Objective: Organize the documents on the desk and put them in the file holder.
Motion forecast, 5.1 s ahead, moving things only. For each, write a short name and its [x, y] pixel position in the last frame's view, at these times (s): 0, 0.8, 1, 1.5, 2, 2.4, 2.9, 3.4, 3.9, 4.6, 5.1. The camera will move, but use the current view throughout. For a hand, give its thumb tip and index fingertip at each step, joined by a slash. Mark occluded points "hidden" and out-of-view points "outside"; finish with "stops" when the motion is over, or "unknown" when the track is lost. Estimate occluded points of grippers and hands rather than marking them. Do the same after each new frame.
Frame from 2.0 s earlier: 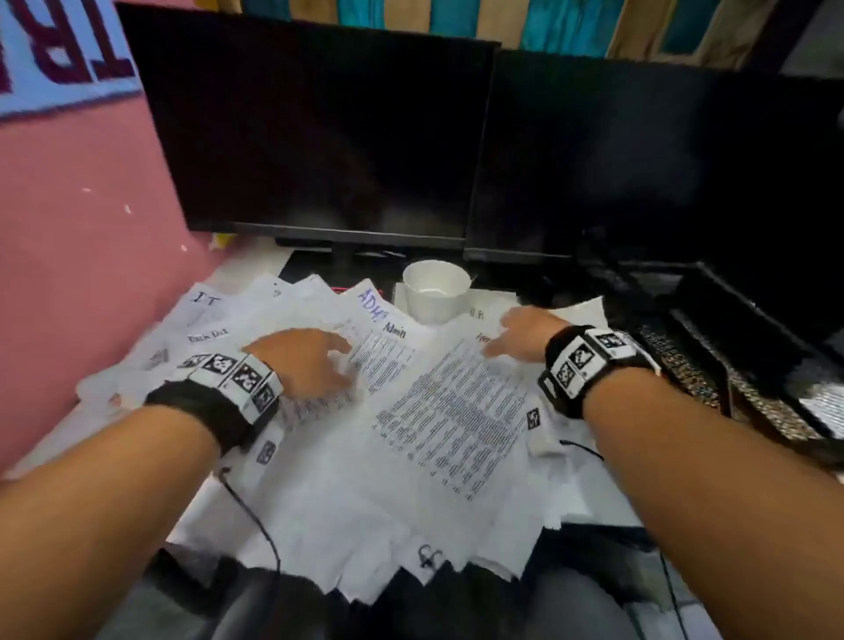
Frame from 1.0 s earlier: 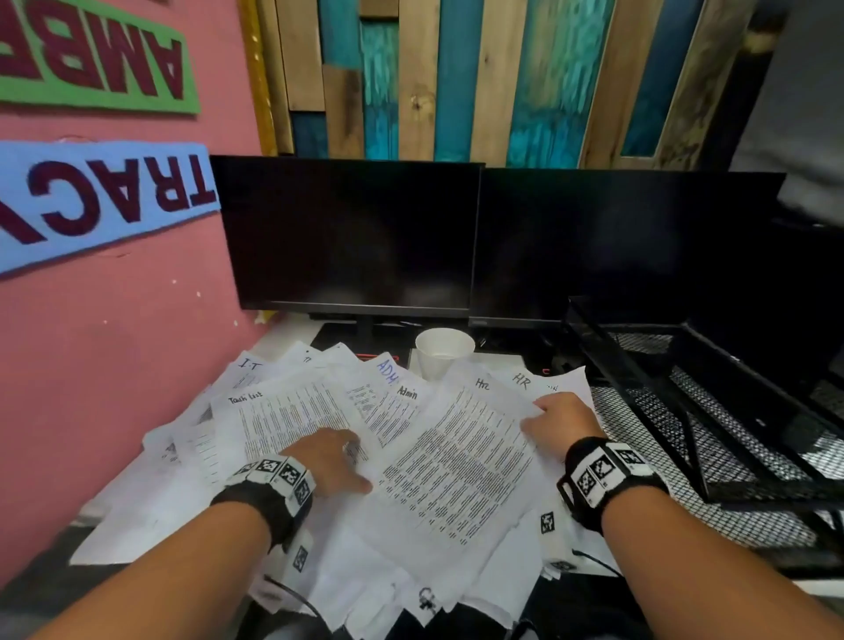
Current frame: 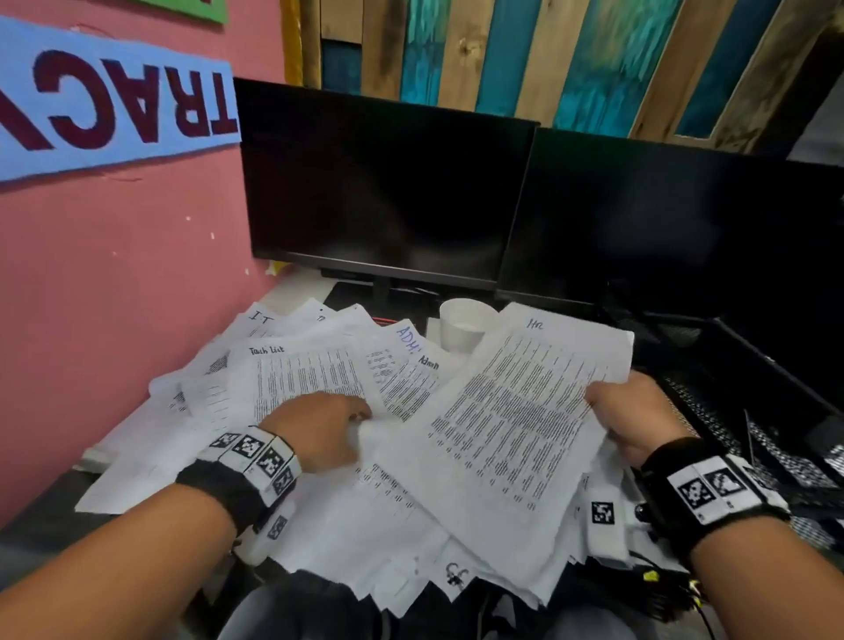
stack of printed sheets: [508, 429] [499, 472] [496, 470] [489, 463] [492, 466] [509, 478] [498, 455] [501, 456] [500, 454] [508, 446] [521, 445]
printed sheet headed Task List: [303, 389] [499, 446] [498, 437] [480, 456] [490, 460] [513, 466] hidden hidden hidden hidden hidden
printed sheet headed Admin in black: [409, 389] [409, 389] [409, 389] [395, 414] [356, 334] [418, 403] [486, 435] [495, 442] [493, 441] hidden hidden
printed sheet headed ADMIN in blue: [386, 356] [386, 356] [386, 356] [386, 356] [367, 365] [352, 372] [331, 381] [349, 368] [413, 390] [499, 432] [514, 433]
printed table sheet: hidden hidden hidden hidden hidden hidden hidden hidden [319, 380] [319, 380] [341, 376]
left hand: [353, 447]/[372, 421] [478, 493]/[510, 503] [464, 474]/[518, 475] [377, 419]/[361, 357] [294, 327]/[298, 338] [364, 388]/[370, 393] [377, 418]/[374, 389] [343, 384]/[335, 413] [436, 399]/[422, 426] [374, 429]/[375, 393] [334, 426]/[336, 409]
right hand: [588, 398]/[574, 378] [565, 398]/[535, 416] [544, 445]/[529, 421] [550, 441]/[538, 419] [568, 441]/[539, 421] [554, 403]/[530, 413] [567, 439]/[552, 418] [575, 446]/[557, 424] [565, 435]/[549, 415] [564, 440]/[553, 413] [579, 442]/[566, 415]

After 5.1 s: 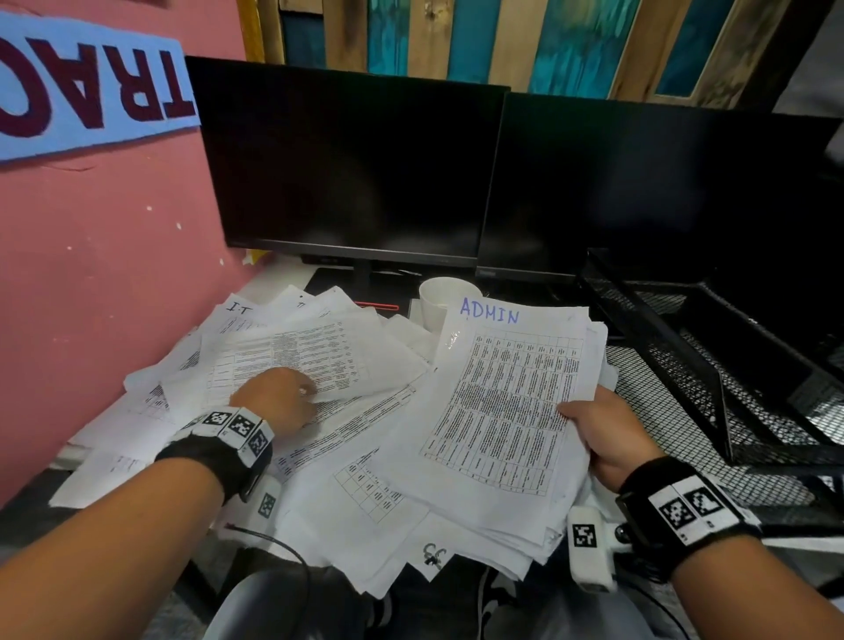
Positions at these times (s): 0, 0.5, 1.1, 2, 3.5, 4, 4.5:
stack of printed sheets: [498, 420] [488, 412] [504, 411] [467, 349] [688, 211] [746, 335] [733, 352]
printed table sheet: [297, 359] [368, 351] [531, 400] hidden hidden hidden hidden
left hand: [313, 411]/[316, 395] [364, 345]/[357, 376] [479, 403]/[496, 370] [412, 307]/[414, 271] [368, 385]/[363, 376] unknown
right hand: [559, 415]/[546, 388] [546, 402]/[529, 376] [544, 418]/[531, 385] [554, 338]/[568, 297] [712, 297]/[706, 303] [817, 414]/[794, 361] [833, 268]/outside

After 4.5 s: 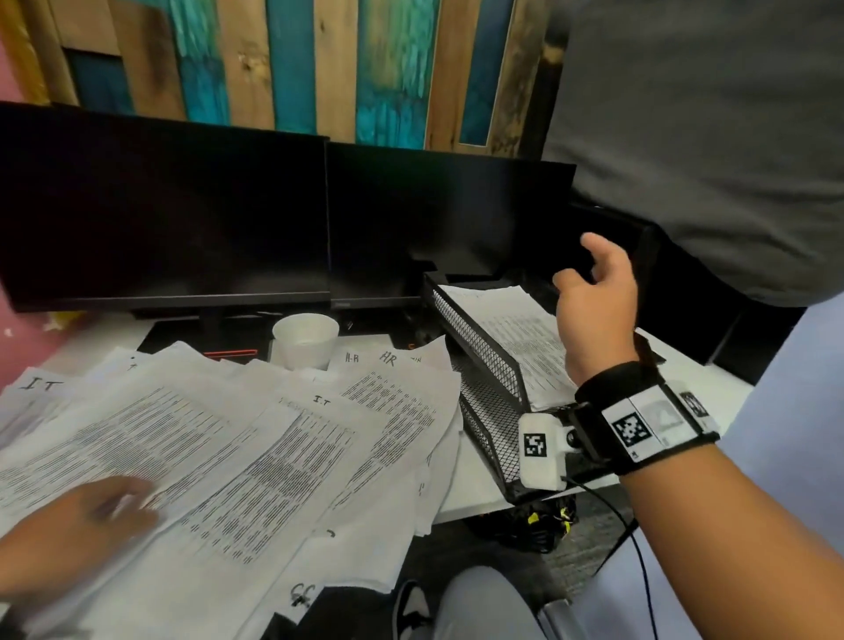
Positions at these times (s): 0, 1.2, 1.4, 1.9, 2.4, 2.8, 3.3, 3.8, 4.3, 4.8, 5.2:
bundle of IT, admin, HR and task sheets: [264, 488] [262, 492] [311, 435] [348, 405] [314, 433] [300, 464] [324, 458] [319, 455] [334, 451] [320, 438] [384, 422]
printed table sheet: [112, 442] [112, 442] [106, 458] [129, 462] [169, 430] [282, 421] [316, 453] [315, 448] [329, 443] hidden hidden
printed sheet headed ADMIN in black capitals: hidden hidden hidden hidden hidden [105, 478] [103, 464] [104, 448] [125, 428] [303, 414] [378, 409]
left hand: [147, 522]/[141, 498] [168, 538]/[179, 493] [148, 538]/[169, 497] [155, 515]/[139, 529] [173, 428]/[177, 417] [309, 459]/[323, 444] [162, 537]/[177, 486] [80, 515]/[98, 492] [110, 445]/[121, 460] [356, 447]/[375, 440] [249, 441]/[258, 423]
right hand: [561, 273]/[587, 239] [311, 461]/[304, 457] [366, 403]/[351, 393] [409, 377]/[395, 360] [373, 411]/[351, 392] [327, 428]/[317, 421] [382, 437]/[368, 424] [379, 446]/[357, 428] [397, 433]/[373, 416] [360, 416]/[345, 407] [440, 415]/[418, 394]

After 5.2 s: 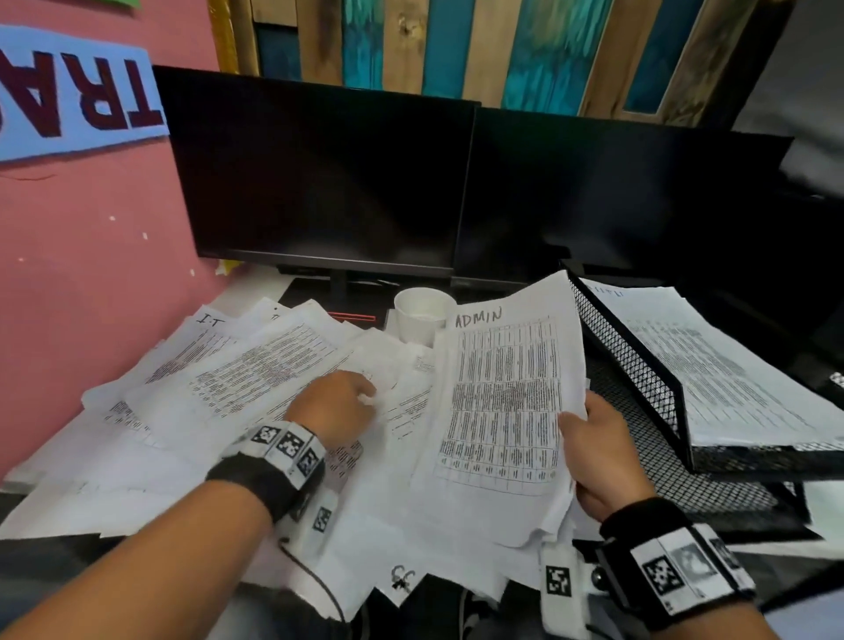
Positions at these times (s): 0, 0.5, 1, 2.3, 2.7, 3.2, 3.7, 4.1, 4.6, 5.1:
bundle of IT, admin, HR and task sheets: [501, 416] [510, 419] [461, 455] [471, 459] [478, 450] [477, 439] [562, 302] [570, 314] [563, 320] [478, 382]
printed sheet headed ADMIN in black capitals: [501, 402] [507, 408] [454, 443] [467, 454] [515, 448] hidden hidden hidden hidden hidden
printed sheet headed HR: [376, 422] [368, 419] [286, 369] [301, 319] [418, 402] [477, 434] [562, 295] [571, 307] [563, 313] [478, 375]
sheet with red TASKS LISTS heading: hidden hidden hidden hidden hidden hidden [469, 484] [469, 484] [459, 481] [275, 336]
left hand: [368, 405]/[376, 389] [364, 406]/[365, 395] [175, 351]/[188, 335] [204, 376]/[207, 357] [324, 436]/[332, 422] [367, 494]/[400, 474] [434, 411]/[432, 397] [440, 440]/[406, 381] [400, 425]/[389, 409] [214, 321]/[221, 321]
right hand: [564, 422]/[542, 394] [573, 433]/[553, 407] [521, 458]/[501, 433] [535, 468]/[512, 437] [539, 456]/[519, 421] [529, 444]/[518, 409] [632, 325]/[615, 272] [633, 337]/[615, 293] [627, 344]/[608, 297] [540, 389]/[528, 347]

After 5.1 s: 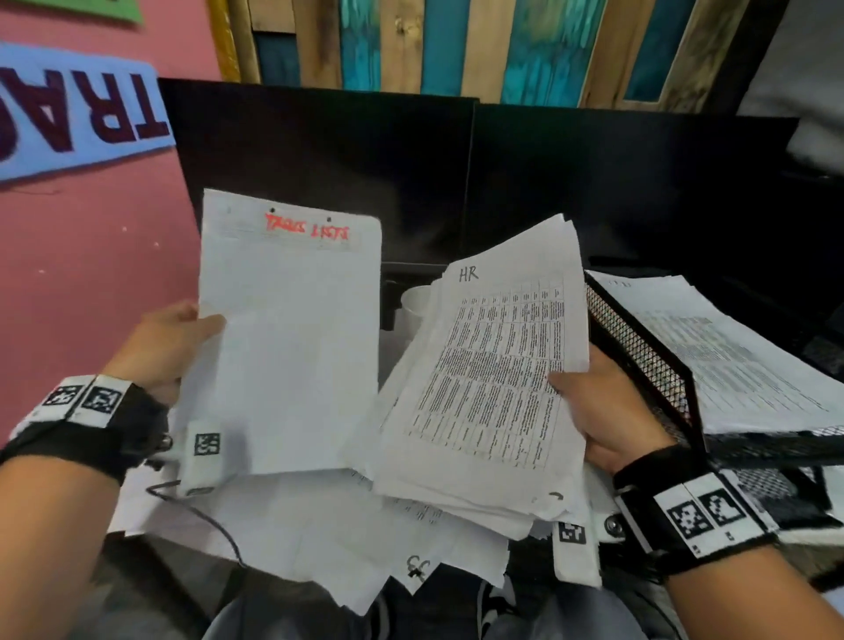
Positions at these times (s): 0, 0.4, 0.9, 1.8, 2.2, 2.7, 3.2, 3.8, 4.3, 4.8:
bundle of IT, admin, HR and task sheets: [485, 376] [463, 406] [432, 375] [411, 344] [384, 299] [648, 223] [729, 345] [713, 356] stops
printed sheet headed HR: [485, 369] [459, 400] hidden hidden hidden hidden hidden hidden hidden hidden
sheet with red TASKS LISTS heading: [283, 337] [336, 397] [430, 375] [411, 344] [384, 299] [648, 223] [729, 345] [713, 356] stops
printed sheets with faint ADMIN heading: hidden hidden hidden [558, 388] [558, 388] [558, 388] [558, 388] [558, 388] [558, 388] [521, 391]
left hand: [224, 325]/[232, 324] [293, 358]/[302, 359] [359, 350]/[370, 324] [376, 364]/[368, 348] [357, 332]/[351, 324] [326, 412]/[335, 403] [317, 447]/[322, 442] [317, 452]/[324, 443] [315, 454]/[323, 445] [320, 454]/[330, 437]
right hand: [547, 381]/[534, 339] [502, 400]/[490, 367] [499, 384]/[491, 348] [484, 395]/[490, 359] [470, 360]/[473, 339] [721, 307]/[722, 285] [808, 380]/[803, 352] [659, 264]/[666, 235] [526, 393]/[538, 375] [547, 407]/[555, 382]

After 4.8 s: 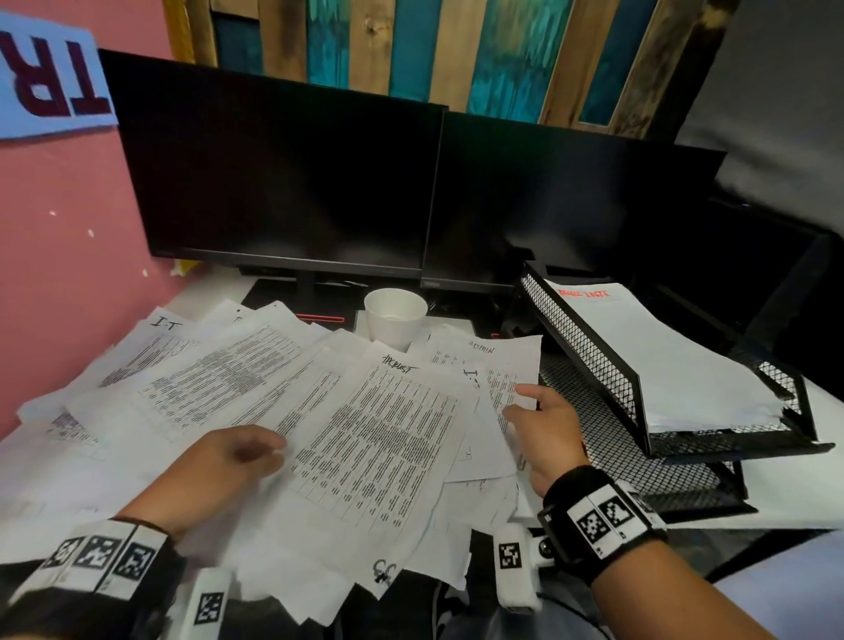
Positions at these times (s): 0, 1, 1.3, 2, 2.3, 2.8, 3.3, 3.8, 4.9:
printed sheets with faint ADMIN heading: [494, 396] [538, 329] [530, 292] [389, 418] [421, 401] [396, 450] [406, 431] [452, 400] hidden
signed printed sheet with black heading: [376, 451] [351, 426] [327, 420] [266, 470] [269, 437] [207, 353] [269, 328] [388, 447] [432, 439]
printed sheet headed H.R.: hidden hidden hidden [298, 400] [291, 476] [291, 476] [291, 476] hidden hidden
printed sheet headed H.R.: hidden hidden hidden hidden hidden hidden hidden [252, 420] [268, 430]
left hand: [278, 462]/[290, 444] [259, 445]/[285, 412] [245, 435]/[263, 399] [261, 433]/[280, 433] [251, 445]/[263, 424] [143, 377]/[163, 343] [172, 349]/[181, 306] [325, 461]/[354, 427] [182, 415]/[226, 367]
right hand: [509, 410]/[516, 386] [548, 308]/[555, 328] [564, 268]/[575, 293] [460, 396]/[452, 410] [490, 394]/[483, 390] [467, 441]/[454, 422] [473, 422]/[452, 396] [456, 445]/[438, 424] [489, 449]/[468, 428]

